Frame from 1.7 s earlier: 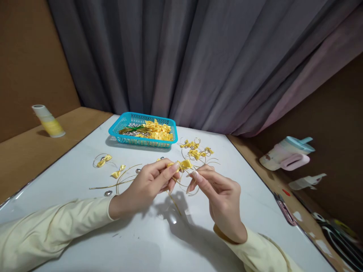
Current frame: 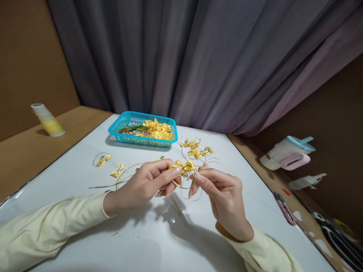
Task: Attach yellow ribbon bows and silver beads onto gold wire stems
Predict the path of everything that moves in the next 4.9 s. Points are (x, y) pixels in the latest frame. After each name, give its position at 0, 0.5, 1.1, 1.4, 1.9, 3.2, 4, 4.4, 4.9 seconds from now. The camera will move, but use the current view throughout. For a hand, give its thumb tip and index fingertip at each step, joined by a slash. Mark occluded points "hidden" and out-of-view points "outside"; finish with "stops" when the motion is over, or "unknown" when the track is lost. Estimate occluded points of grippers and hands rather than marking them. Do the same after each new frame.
left hand: (181, 169)/(178, 186) (181, 169)/(177, 186) (181, 170)/(176, 186) (180, 169)/(174, 184) (178, 171)/(171, 185) (177, 167)/(173, 183) (181, 170)/(176, 186) (180, 173)/(174, 187) (177, 175)/(167, 186)
right hand: (196, 176)/(191, 184) (194, 176)/(195, 191) (195, 176)/(198, 191) (195, 176)/(196, 190) (194, 178)/(197, 194) (190, 175)/(193, 190) (186, 174)/(189, 190) (189, 177)/(188, 189) (194, 177)/(194, 175)

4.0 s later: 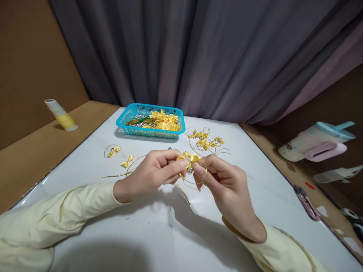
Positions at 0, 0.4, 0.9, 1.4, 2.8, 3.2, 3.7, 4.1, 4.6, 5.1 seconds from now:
yellow ribbon bow on gold wire with silver bead: (192, 161) (192, 161) (192, 163) (192, 175) (194, 179) (197, 191) (197, 187) (197, 185) (198, 188) (200, 188)
left hand: (189, 160)/(184, 177) (189, 163)/(182, 178) (185, 165)/(175, 177) (188, 175)/(175, 185) (189, 179)/(175, 188) (198, 188)/(184, 200) (196, 180)/(185, 195) (192, 185)/(182, 197) (194, 188)/(180, 197) (195, 182)/(182, 199)
right hand: (195, 165)/(198, 181) (198, 168)/(197, 180) (204, 167)/(204, 166) (206, 166)/(206, 180) (333, 133)/(300, 155) (235, 128)/(239, 135) (241, 131)/(250, 138) (225, 135)/(227, 136) (199, 187)/(199, 194) (202, 188)/(205, 197)

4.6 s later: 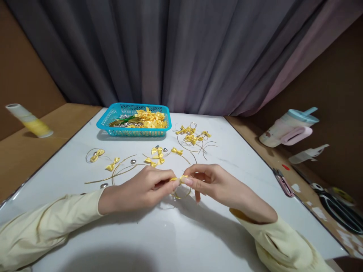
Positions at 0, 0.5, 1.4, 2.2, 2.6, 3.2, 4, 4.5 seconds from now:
yellow ribbon bow on gold wire with silver bead: (181, 182) (182, 182) (177, 182) (178, 183) (178, 182) (177, 181) (179, 169) (179, 168)
left hand: (177, 182)/(164, 193) (178, 177)/(166, 195) (176, 173)/(172, 192) (177, 177)/(169, 199) (176, 176)/(170, 199) (178, 181)/(172, 197) (174, 170)/(173, 183) (174, 166)/(174, 182)
right hand: (180, 181)/(184, 188) (183, 182)/(188, 190) (189, 179)/(183, 182) (192, 181)/(183, 185) (193, 182)/(183, 183) (190, 182)/(183, 184) (191, 184)/(186, 175) (186, 179)/(183, 190)

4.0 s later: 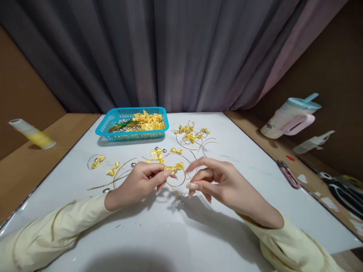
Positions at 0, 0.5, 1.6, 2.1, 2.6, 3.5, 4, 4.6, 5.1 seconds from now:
left hand: (171, 170)/(171, 184) (170, 166)/(172, 182) (169, 165)/(171, 181) (169, 162)/(172, 177) (170, 161)/(171, 175) stops
right hand: (186, 183)/(182, 174) (182, 178)/(180, 189) (180, 179)/(182, 195) (180, 180)/(178, 191) (180, 183)/(173, 182) (180, 174)/(180, 185) (185, 176)/(182, 186) stops

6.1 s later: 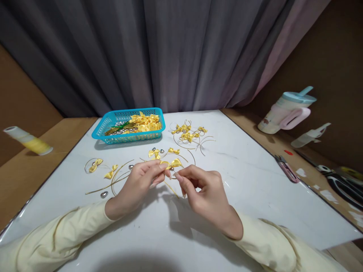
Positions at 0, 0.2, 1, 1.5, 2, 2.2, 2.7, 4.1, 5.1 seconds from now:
yellow ribbon bow on gold wire with silver bead: (174, 165) (174, 165) (174, 165) (174, 165) (175, 166) (175, 166) (175, 166) (175, 168) (176, 182)
left hand: (167, 163)/(166, 179) (167, 163)/(166, 179) (166, 163)/(166, 180) (166, 162)/(166, 178) (166, 162)/(167, 179) (166, 163)/(167, 178) (166, 162)/(167, 179) (172, 166)/(169, 182) (172, 182)/(170, 196)
right hand: (181, 175)/(176, 185) (181, 176)/(176, 186) (181, 176)/(177, 185) (182, 175)/(179, 185) (182, 176)/(179, 186) (182, 176)/(179, 185) (180, 176)/(177, 185) (188, 170)/(185, 160) (193, 137)/(208, 126)

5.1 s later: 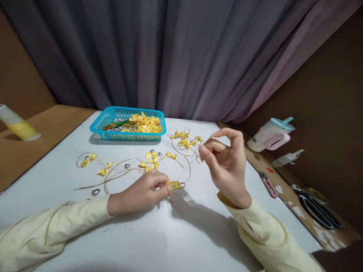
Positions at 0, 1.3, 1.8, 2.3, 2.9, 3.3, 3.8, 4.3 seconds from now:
yellow ribbon bow on gold wire with silver bead: (175, 186) (176, 182) (171, 173) (170, 173) (168, 174) (170, 197) (175, 191) (172, 173)
left hand: (171, 185)/(167, 199) (174, 181)/(168, 195) (166, 171)/(160, 175) (168, 169)/(164, 182) (165, 170)/(160, 183) (168, 194)/(160, 210) (169, 196)/(163, 212) (168, 173)/(166, 190)
right hand: (202, 146)/(217, 139) (199, 150)/(204, 147) (175, 181)/(175, 181) (175, 179)/(177, 173) (175, 183)/(182, 192) (165, 163)/(169, 174) (161, 179)/(164, 187) (186, 155)/(185, 157)

